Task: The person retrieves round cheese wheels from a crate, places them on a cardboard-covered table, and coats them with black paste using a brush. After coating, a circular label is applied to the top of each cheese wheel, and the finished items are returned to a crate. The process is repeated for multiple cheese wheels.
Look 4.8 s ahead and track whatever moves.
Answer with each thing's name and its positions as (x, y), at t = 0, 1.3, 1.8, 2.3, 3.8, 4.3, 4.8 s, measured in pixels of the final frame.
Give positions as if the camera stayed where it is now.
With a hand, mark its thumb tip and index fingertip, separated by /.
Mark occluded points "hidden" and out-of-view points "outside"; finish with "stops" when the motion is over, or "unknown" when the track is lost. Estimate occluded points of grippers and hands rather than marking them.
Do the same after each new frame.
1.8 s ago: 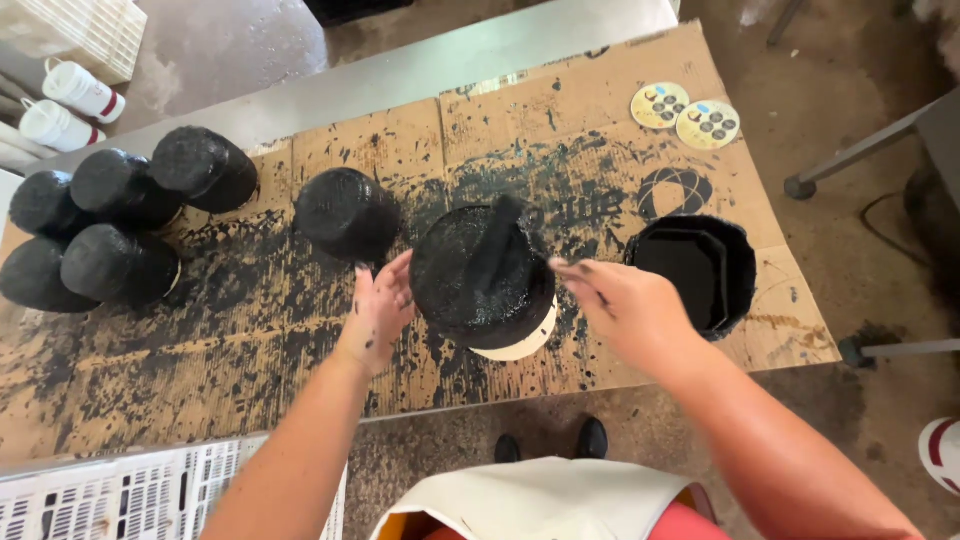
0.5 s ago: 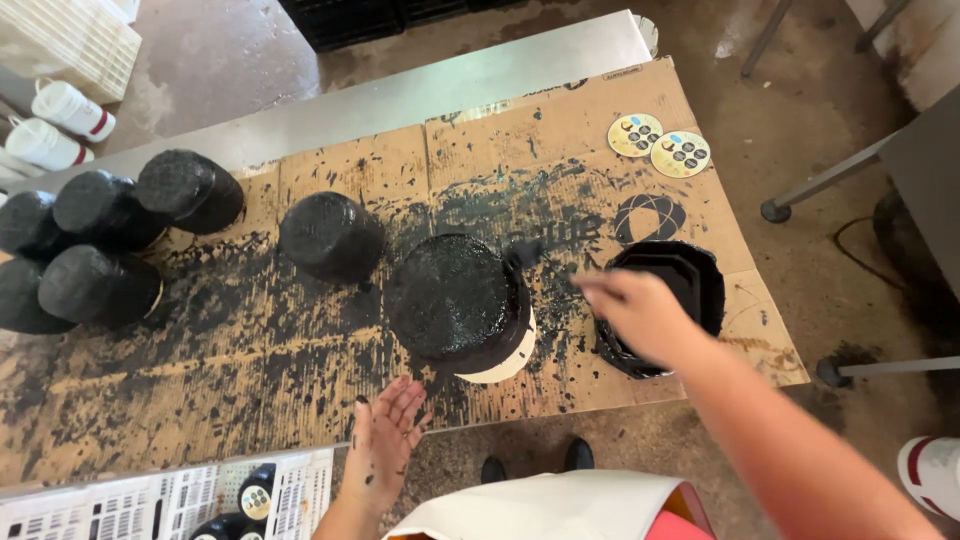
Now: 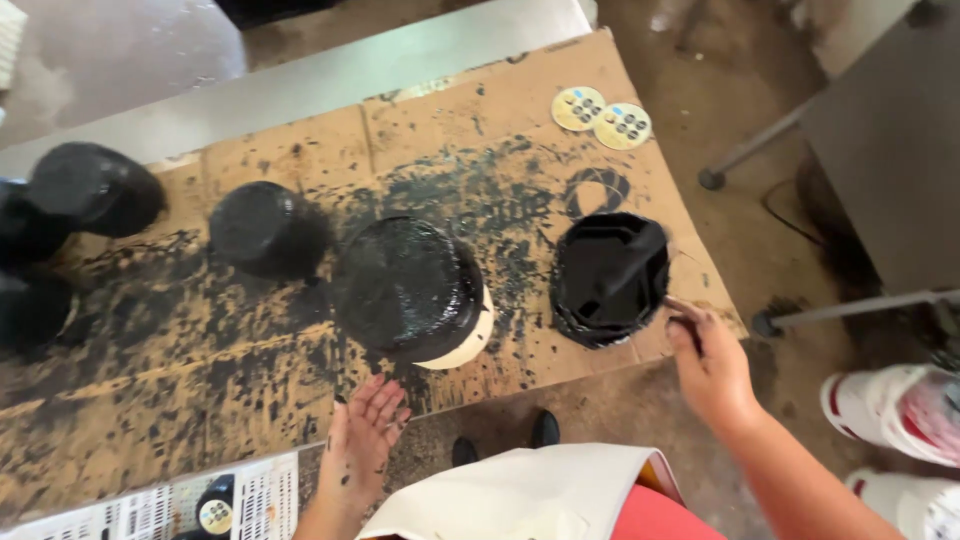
small paint roller: (636, 266) (627, 315) stops
round printed label: (622, 126) (622, 126) (623, 131) (626, 83) (352, 303) (380, 291) (387, 290)
left hand: (339, 400)/(382, 378) (365, 405)/(398, 391) unknown
right hand: (673, 331)/(670, 304) (697, 267)/(706, 257) (634, 136)/(659, 136) (656, 95)/(656, 92) (408, 279)/(396, 249) (409, 281)/(397, 246) (415, 284)/(399, 243)

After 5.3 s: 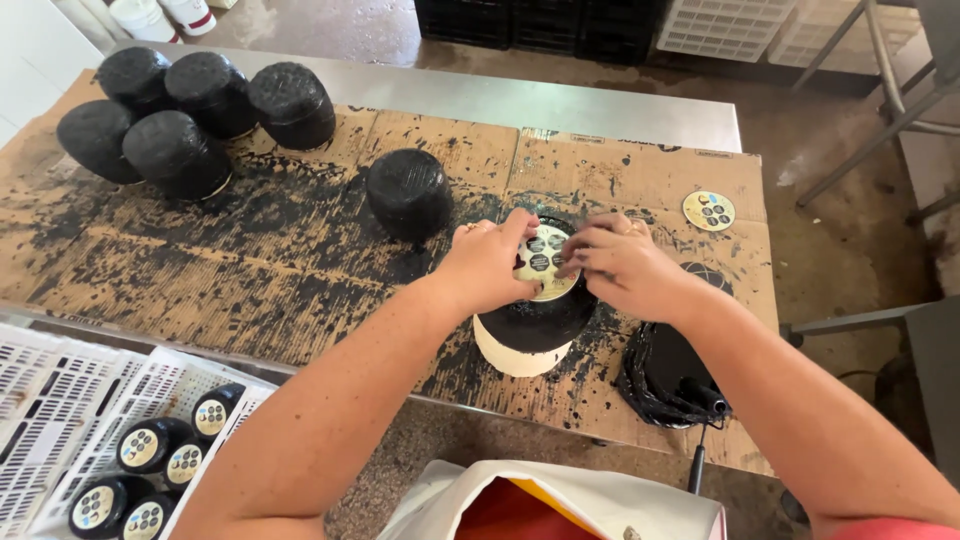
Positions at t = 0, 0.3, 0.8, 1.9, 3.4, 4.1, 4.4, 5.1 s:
black-coated cheese wheel: (538, 280) (538, 280) (546, 295) (422, 293) (113, 424) (177, 397) (181, 392) (168, 392)
round printed label: (545, 261) (532, 262) (543, 274) (412, 291) (90, 427) (166, 402) (172, 396) (159, 395)
left hand: (539, 290)/(530, 231) (510, 251)/(519, 212) (445, 246)/(466, 272) (330, 298)/(376, 307) (24, 423)/(47, 422) (133, 402)/(150, 407) (134, 393)/(155, 400) (151, 386)/(168, 393)
right hand: (585, 274)/(569, 275) (599, 262)/(573, 264) (618, 288)/(602, 305) unknown

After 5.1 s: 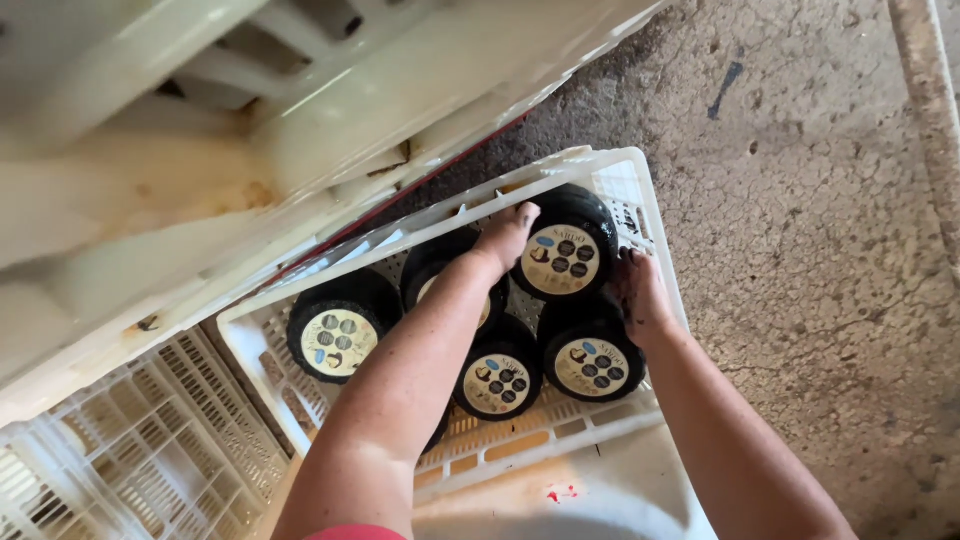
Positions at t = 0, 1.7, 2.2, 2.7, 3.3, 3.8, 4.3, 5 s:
white perforated plastic crate: outside outside outside outside outside outside outside (508, 430)
left hand: (543, 200)/(532, 204) outside outside outside outside unknown

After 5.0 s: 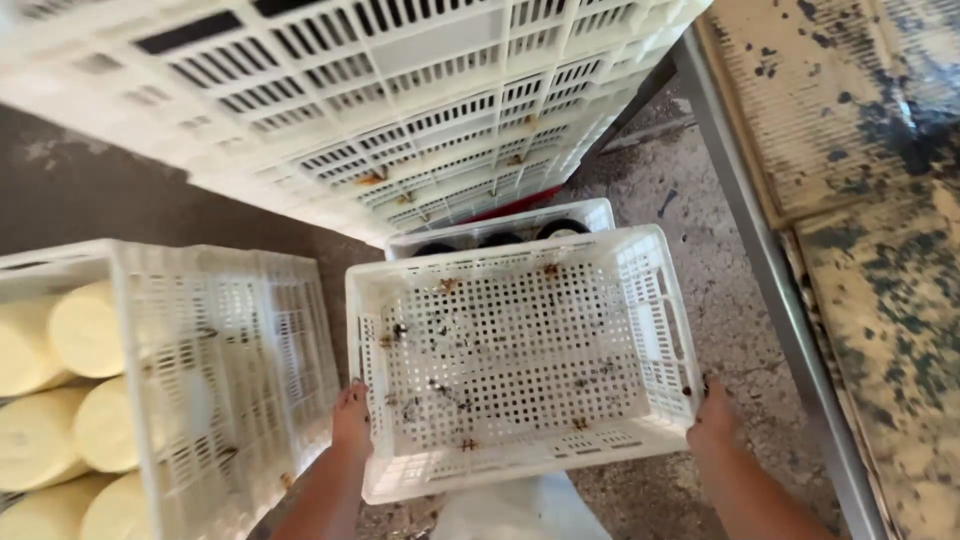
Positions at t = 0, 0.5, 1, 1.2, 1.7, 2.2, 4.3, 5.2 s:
white perforated plastic crate: (518, 357) (510, 307) (519, 306) (514, 266) stops
pale yellow cheese wheel: (42, 515) (42, 515) (42, 515) (42, 515) (42, 515) (83, 510) outside outside
left hand: (366, 389)/(361, 379) (384, 335)/(381, 338) (389, 361)/(377, 373) (394, 451)/(387, 461) outside outside outside outside
right hand: (705, 376)/(689, 385) (678, 318)/(683, 325) (667, 332)/(686, 328) (598, 408)/(608, 409) (456, 401)/(464, 395) outside/(29, 492) outside outside

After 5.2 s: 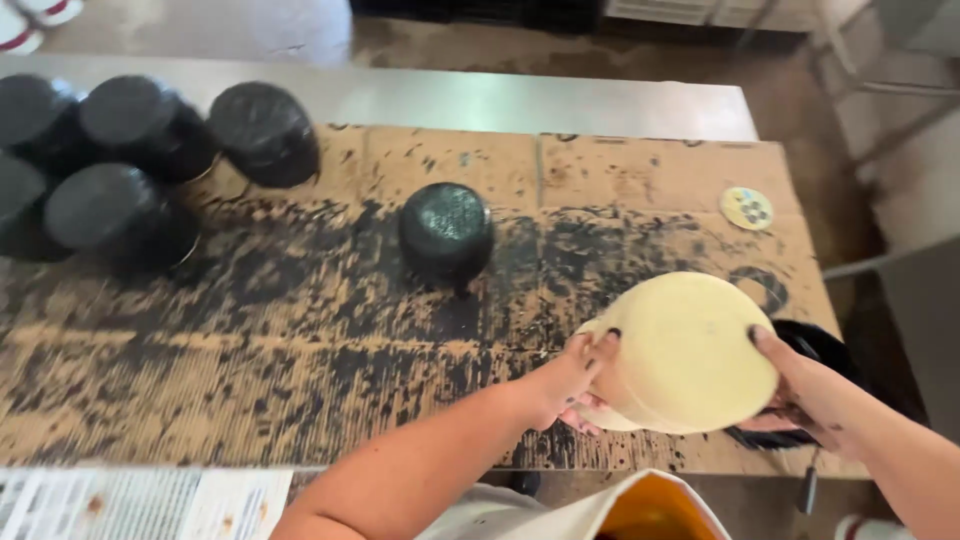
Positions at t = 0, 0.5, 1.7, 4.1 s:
pale yellow cheese wheel: (686, 353) (658, 343) stops
black-coated cheese wheel: (446, 233) (446, 233) (445, 231) (367, 144)
left hand: (614, 337)/(595, 337) (482, 326)/(487, 318) (387, 192)/(400, 203) (385, 485)/(343, 447)

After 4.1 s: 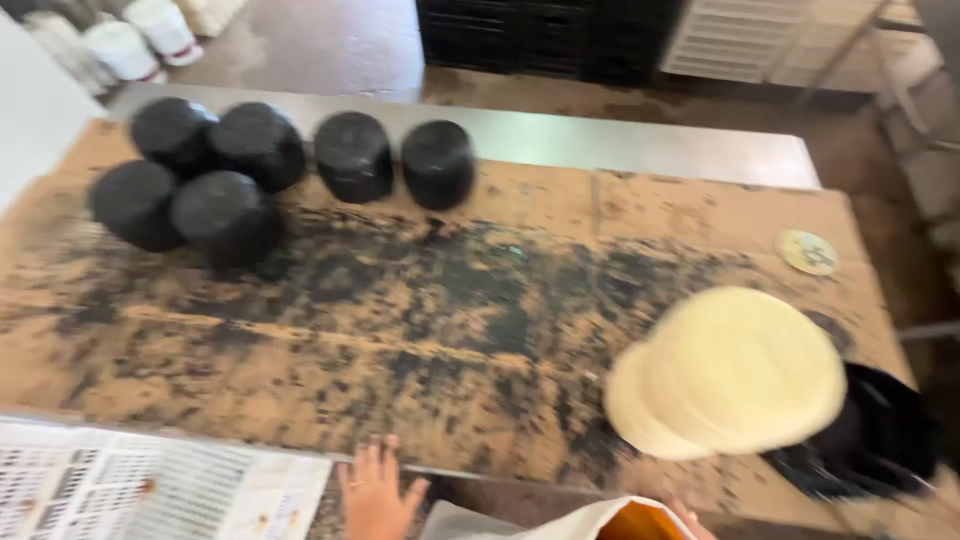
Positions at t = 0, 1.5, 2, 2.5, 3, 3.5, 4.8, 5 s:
small paint roller: hidden (912, 457) (887, 423) (901, 415) (886, 418) (881, 401) (947, 416) (900, 402)
left hand: (427, 480)/(391, 436) (541, 443)/(521, 403) (555, 489)/(525, 445) (566, 525)/(529, 482) (593, 535)/(562, 521) (602, 534)/(557, 486) (625, 524)/(602, 526) (637, 507)/(603, 484)

